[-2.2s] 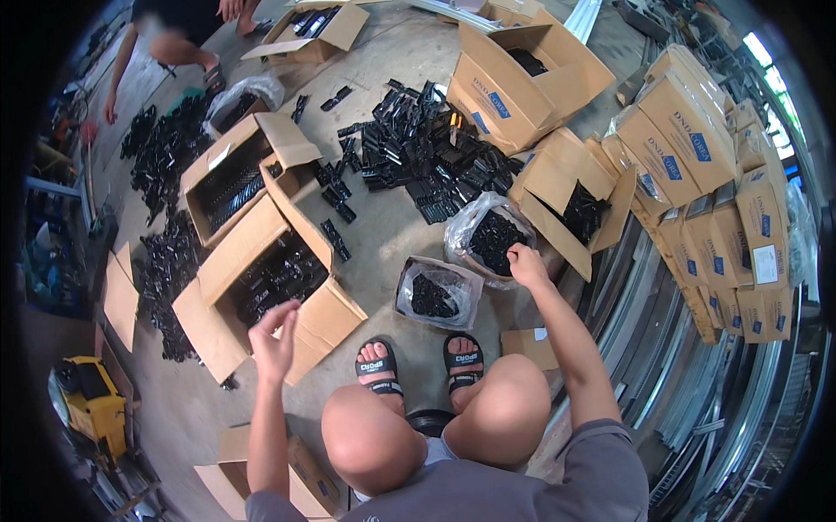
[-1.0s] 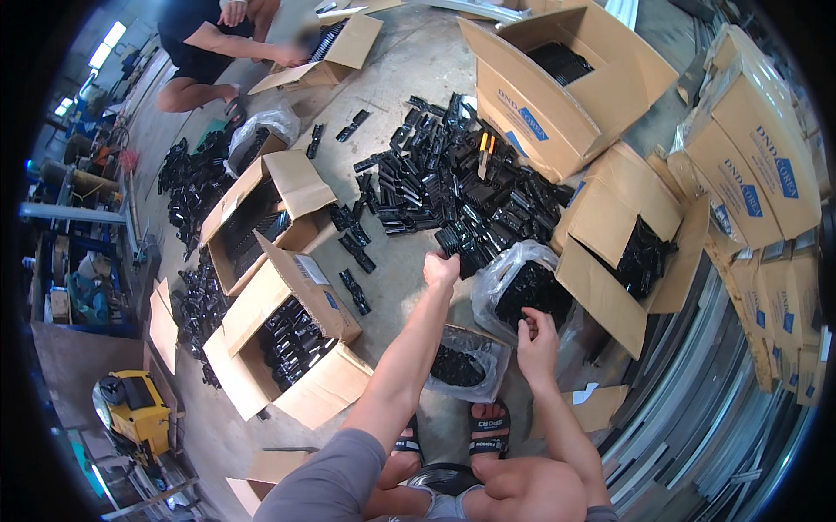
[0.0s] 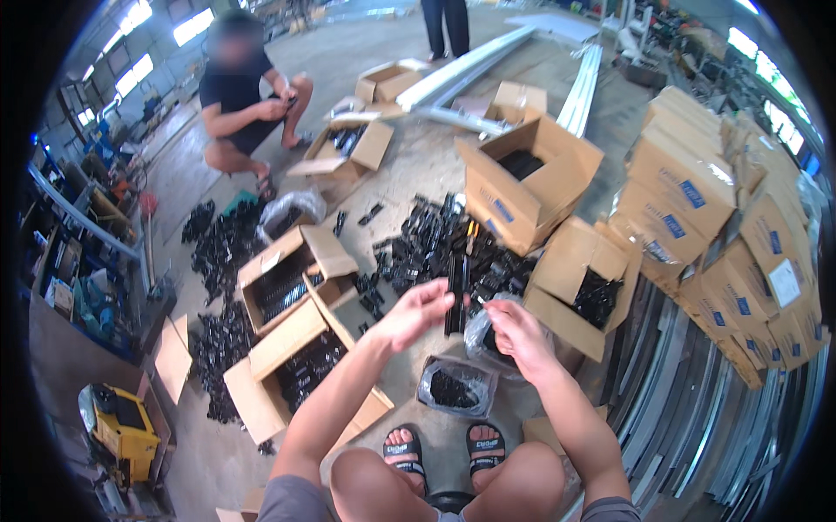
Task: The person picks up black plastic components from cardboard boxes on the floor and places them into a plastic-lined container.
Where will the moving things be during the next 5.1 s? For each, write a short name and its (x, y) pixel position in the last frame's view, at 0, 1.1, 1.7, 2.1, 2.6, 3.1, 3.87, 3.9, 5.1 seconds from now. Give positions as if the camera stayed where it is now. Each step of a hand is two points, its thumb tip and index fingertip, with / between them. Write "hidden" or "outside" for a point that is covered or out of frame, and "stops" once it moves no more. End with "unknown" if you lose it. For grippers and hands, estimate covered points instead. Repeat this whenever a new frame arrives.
long black plastic component: (456, 295) (462, 353) (465, 353) (469, 340) (459, 363) (460, 363) (463, 367) (462, 367) (444, 355)
left hand: (453, 298)/(462, 291) (469, 354)/(463, 331) (470, 352)/(464, 335) (476, 370)/(463, 334) (471, 395)/(468, 365) (469, 396)/(463, 357) (465, 396)/(460, 351) (466, 397)/(462, 352) (431, 382)/(436, 346)
right hand: (495, 312)/(487, 314) (479, 324)/(479, 338) (484, 319)/(491, 339) (488, 321)/(498, 343) (466, 337)/(463, 350) (460, 343)/(463, 347) (471, 343)/(475, 350) (470, 342)/(475, 350) (496, 332)/(491, 318)

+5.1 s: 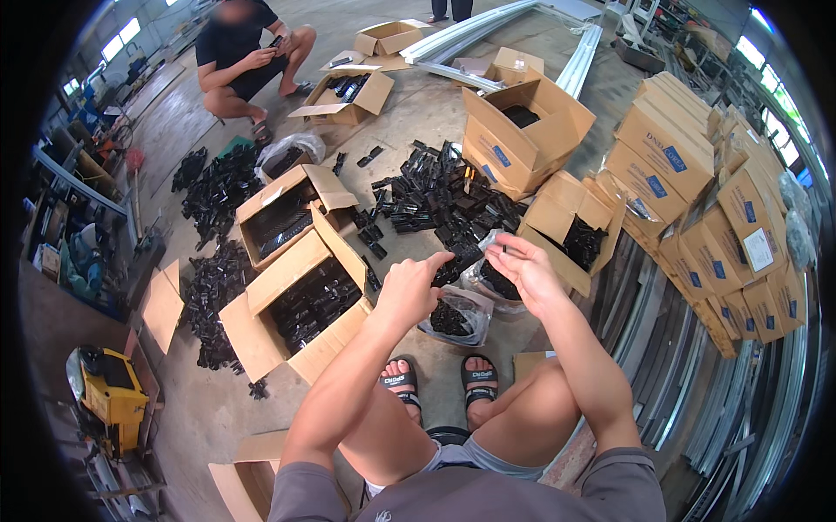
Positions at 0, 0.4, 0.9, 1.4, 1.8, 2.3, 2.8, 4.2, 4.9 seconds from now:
long black plastic component: (456, 266) (456, 270) (455, 271) (452, 273) (453, 266) (464, 259) (471, 259) (454, 255) (436, 247)
left hand: (442, 293)/(449, 257) (438, 293)/(448, 260) (431, 294)/(447, 257) (438, 296)/(448, 257) (444, 296)/(452, 252) (458, 293)/(456, 244) (466, 294)/(463, 246) (451, 277)/(447, 240) (433, 264)/(427, 231)
right hand: (503, 247)/(498, 237) (490, 255)/(479, 246) (469, 266)/(468, 261) (469, 267)/(468, 263) (482, 247)/(481, 229) (482, 231)/(478, 231) (487, 231)/(484, 234) (481, 210)/(465, 215) (453, 325)/(453, 319)

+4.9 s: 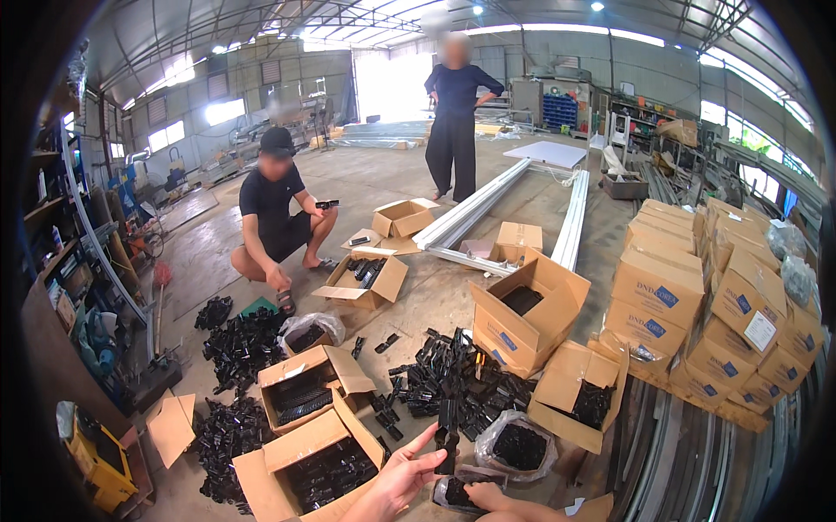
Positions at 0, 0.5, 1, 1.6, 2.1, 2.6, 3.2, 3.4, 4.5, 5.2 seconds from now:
long black plastic component: (447, 437) (454, 434) (461, 432) (470, 426) (472, 426) (474, 425) (473, 427) (476, 428) stops
left hand: (444, 452)/(439, 424) (450, 452)/(446, 425) (459, 449)/(450, 420) (472, 448)/(458, 409) (473, 452)/(461, 411) (477, 453)/(465, 413) stops
right hand: (469, 495)/(469, 490) (466, 493)/(464, 489) (485, 456)/(483, 450) (490, 415)/(489, 404) (489, 415)/(490, 405) (494, 418)/(494, 409) (492, 419)/(494, 413) (493, 416)/(495, 417) stops

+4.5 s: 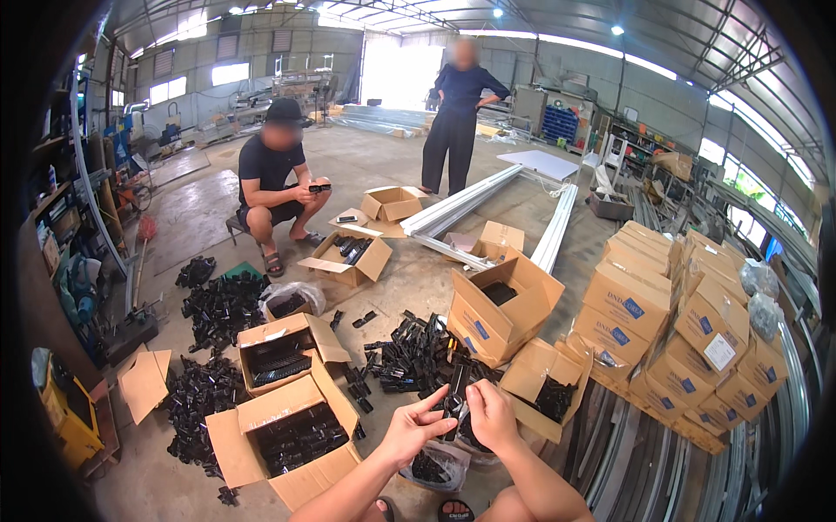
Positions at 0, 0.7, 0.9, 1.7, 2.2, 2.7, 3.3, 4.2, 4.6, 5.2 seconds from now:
long black plastic component: (455, 398) (456, 400) (456, 401) (451, 419) (445, 403) (420, 412) (438, 426) (450, 425) (442, 420) (434, 434)
left hand: (452, 425)/(445, 388) (452, 426)/(445, 388) (452, 427)/(449, 391) (441, 441)/(456, 411) (432, 405)/(419, 386) (420, 400)/(423, 405) (447, 438)/(449, 413) (450, 448)/(449, 417) (439, 446)/(438, 412) (427, 452)/(433, 421)
right hand: (471, 390)/(473, 392) (472, 390)/(474, 394) (479, 383)/(476, 387) (469, 412)/(466, 401) (461, 409)/(471, 392) (425, 438)/(420, 420) (452, 404)/(452, 387) (464, 411)/(459, 400) (459, 402)/(454, 392) (399, 454)/(394, 446)

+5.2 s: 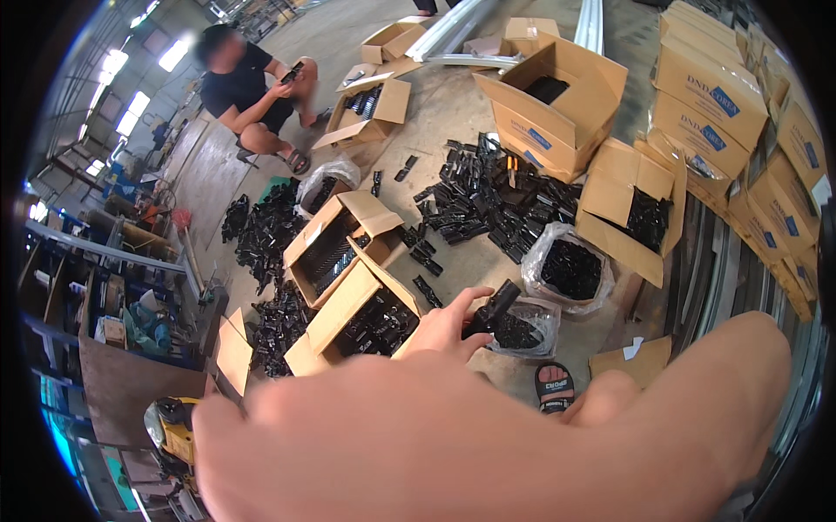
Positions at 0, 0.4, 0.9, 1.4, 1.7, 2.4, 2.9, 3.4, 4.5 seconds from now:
long black plastic component: (491, 311) (477, 299) (471, 298) (483, 295) (477, 299) (478, 303) (489, 311) (481, 319) (459, 291)
left hand: (486, 338)/(486, 292) (473, 328)/(473, 281) (471, 324)/(467, 281) (480, 321)/(477, 279) (477, 324)/(471, 280) (474, 321)/(472, 277) (482, 333)/(480, 283) (478, 338)/(471, 288) (451, 303)/(446, 271)
right hand: (335, 480)/(341, 453) (559, 234)/(564, 241) (560, 271)/(562, 262) (574, 273)/(572, 269) (577, 290)/(576, 287) (576, 277)/(576, 273) (499, 297)/(502, 292) (495, 312)/(490, 309) (519, 327)/(519, 327)

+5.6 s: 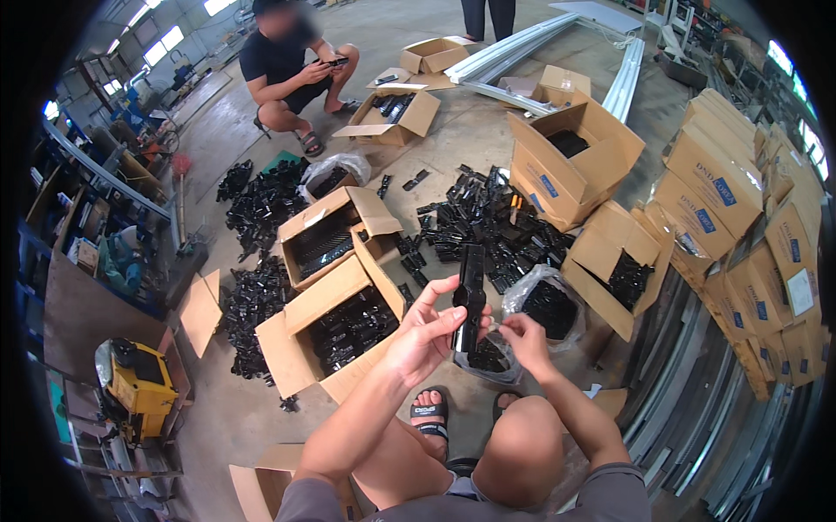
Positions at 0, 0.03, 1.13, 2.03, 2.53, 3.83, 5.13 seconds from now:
long black plastic component: (468, 298) (470, 296) (498, 295) (503, 296) (503, 300) (333, 330) hidden
left hand: (463, 310)/(458, 278) (466, 310)/(461, 277) (499, 326)/(486, 279) (502, 326)/(491, 281) (503, 330)/(494, 283) (335, 345)/(330, 321) (427, 301)/(403, 299)
right hand: (504, 328)/(506, 324) (509, 322)/(509, 318) (521, 293)/(523, 276) (527, 293)/(528, 279) (530, 294)/(534, 282) (531, 295)/(523, 294) (516, 308)/(511, 304)

